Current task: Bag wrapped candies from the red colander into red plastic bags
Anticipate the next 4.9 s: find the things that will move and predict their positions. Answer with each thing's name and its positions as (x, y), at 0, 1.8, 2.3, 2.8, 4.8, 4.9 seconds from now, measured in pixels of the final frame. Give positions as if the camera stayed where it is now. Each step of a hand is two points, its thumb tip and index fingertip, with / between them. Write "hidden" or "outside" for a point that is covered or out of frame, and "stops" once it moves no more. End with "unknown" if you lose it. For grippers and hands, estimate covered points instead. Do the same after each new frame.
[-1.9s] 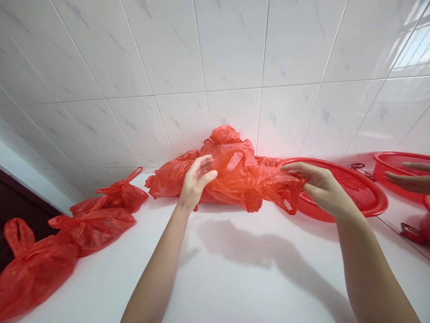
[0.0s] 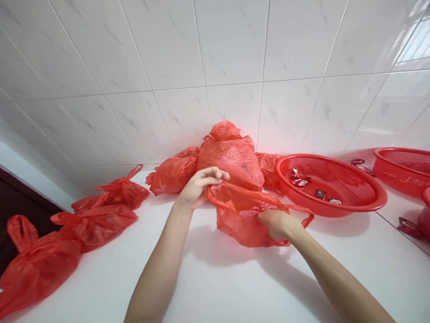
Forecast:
red plastic bag: (249, 217) (244, 230) (249, 230) (252, 229) (264, 230) (263, 230)
handful of wrapped candies: (325, 196) (325, 196) (325, 196) (325, 196) (297, 183) (299, 184)
left hand: (223, 181)/(217, 181) (217, 233)/(218, 240) (211, 227)/(228, 235) (229, 227)/(230, 234) (207, 214)/(210, 217) (208, 216)/(211, 218)
right hand: (271, 230)/(266, 233) (262, 238)/(260, 225) (277, 233)/(260, 228) (275, 234)/(261, 231) (296, 190)/(288, 187) (290, 191)/(289, 191)

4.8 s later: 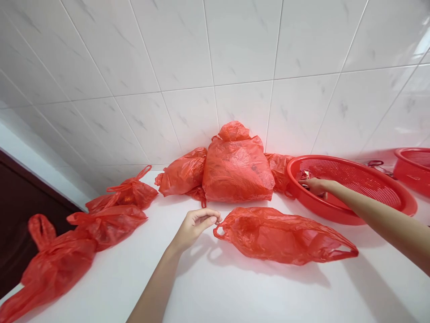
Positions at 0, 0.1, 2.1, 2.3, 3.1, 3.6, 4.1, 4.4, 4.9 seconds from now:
red plastic bag: (279, 237) (278, 237) (270, 230) (269, 236) (273, 243) (278, 249) stops
handful of wrapped candies: (310, 186) (312, 187) (270, 228) (268, 231) (260, 240) hidden hidden hidden (271, 234)
white and red candy packet: hidden hidden hidden hidden hidden (265, 235) (269, 233) (268, 228) (267, 221)
left hand: (218, 218)/(220, 221) (219, 220)/(221, 222) (226, 234)/(245, 225) (221, 228)/(235, 204) (251, 242)/(260, 238) (265, 226)/(269, 229) (270, 232)/(267, 235) (267, 230)/(263, 234) (255, 225)/(254, 216)
right hand: (309, 193)/(299, 189) (302, 194)/(301, 193) (285, 217)/(273, 216) unknown

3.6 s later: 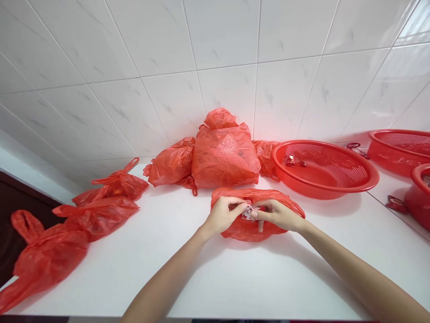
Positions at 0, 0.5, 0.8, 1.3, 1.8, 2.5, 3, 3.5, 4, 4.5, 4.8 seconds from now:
red plastic bag: (254, 217) (254, 217) (254, 217) (254, 217) (252, 210) (253, 200) (250, 196) (243, 211) (243, 231) (249, 223) (249, 218)
handful of wrapped candies: hidden hidden hidden (255, 211) (250, 209) (255, 206) (254, 199) hidden hidden hidden hidden
white and red candy packet: (250, 213) (253, 211) (252, 207) (252, 201) (251, 203) (259, 195) hidden hidden hidden hidden hidden
left hand: (249, 204)/(253, 208) (252, 209)/(252, 213) (249, 207)/(247, 212) (241, 205)/(241, 198) (240, 218)/(249, 217) (215, 210)/(225, 204) (202, 193)/(205, 198) (199, 162)/(207, 159) (241, 166)/(241, 160) (270, 164)/(267, 168) (271, 150)/(261, 159)
right hand: (250, 212)/(251, 222) (254, 204)/(256, 214) (255, 210)/(256, 215) (260, 200)/(259, 207) (260, 221)/(252, 221) (293, 205)/(284, 193) (300, 186)/(295, 186) (297, 162)/(295, 158) (268, 168)/(264, 164) (266, 162)/(265, 150) (259, 193)/(247, 179)

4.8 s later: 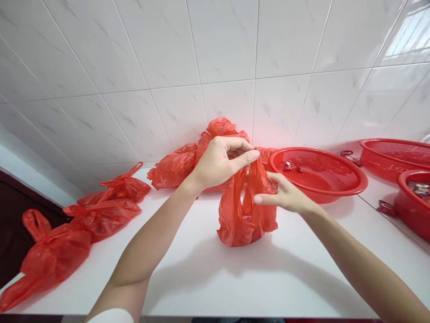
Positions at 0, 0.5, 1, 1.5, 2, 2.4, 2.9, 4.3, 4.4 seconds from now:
red plastic bag: (246, 214) (259, 206) (262, 210) (265, 215) (263, 217) (258, 213) (246, 210) (95, 231) (85, 232)
left hand: (264, 155)/(256, 163) (216, 173)/(219, 158) (240, 180)/(239, 183) (264, 174)/(264, 173) (253, 186)/(259, 188) (252, 186)/(258, 193) (225, 188)/(225, 185) unknown
right hand: (255, 192)/(245, 181) (284, 163)/(284, 177) (281, 164)/(282, 178) (261, 192)/(266, 197) (266, 196)/(258, 188) (267, 195)/(263, 185) (290, 199)/(288, 203) (272, 208)/(270, 213) (272, 209)/(270, 214)

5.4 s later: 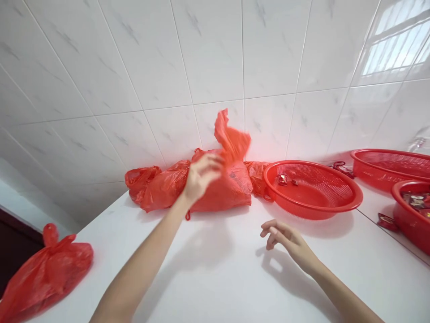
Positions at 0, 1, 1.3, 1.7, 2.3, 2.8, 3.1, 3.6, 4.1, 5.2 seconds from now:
crumpled red plastic bag: (231, 142) (176, 154) (166, 157) stops
red plastic bag: hidden (226, 146) (227, 145) (230, 150) (220, 114) (252, 228) (247, 231) (250, 229) (252, 209) (244, 216)
right hand: (269, 226)/(262, 230) (264, 236)/(258, 229) (261, 238)/(257, 231) (261, 240)/(257, 232) (260, 240)/(255, 232) (271, 230)/(264, 219) (273, 227)/(276, 228) (295, 216)/(298, 213) (274, 225)/(270, 224) (258, 230)/(254, 230)

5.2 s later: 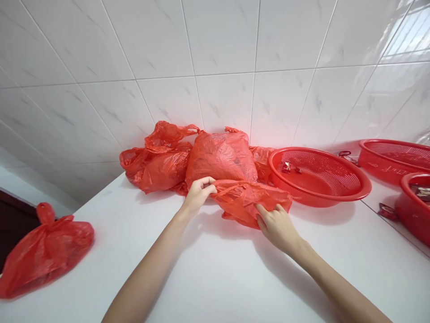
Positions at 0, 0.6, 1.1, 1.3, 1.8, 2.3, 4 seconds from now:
red plastic bag: (250, 202) (252, 221) (252, 215) (248, 215) (253, 224) (263, 212) (259, 218)
left hand: (218, 192)/(218, 190) (235, 221)/(232, 234) (227, 218)/(232, 221) (236, 219)/(235, 224) (241, 234)/(239, 234) (219, 217)/(228, 225) (236, 217)/(239, 208)
right hand: (261, 216)/(257, 215) (256, 232)/(254, 210) unknown

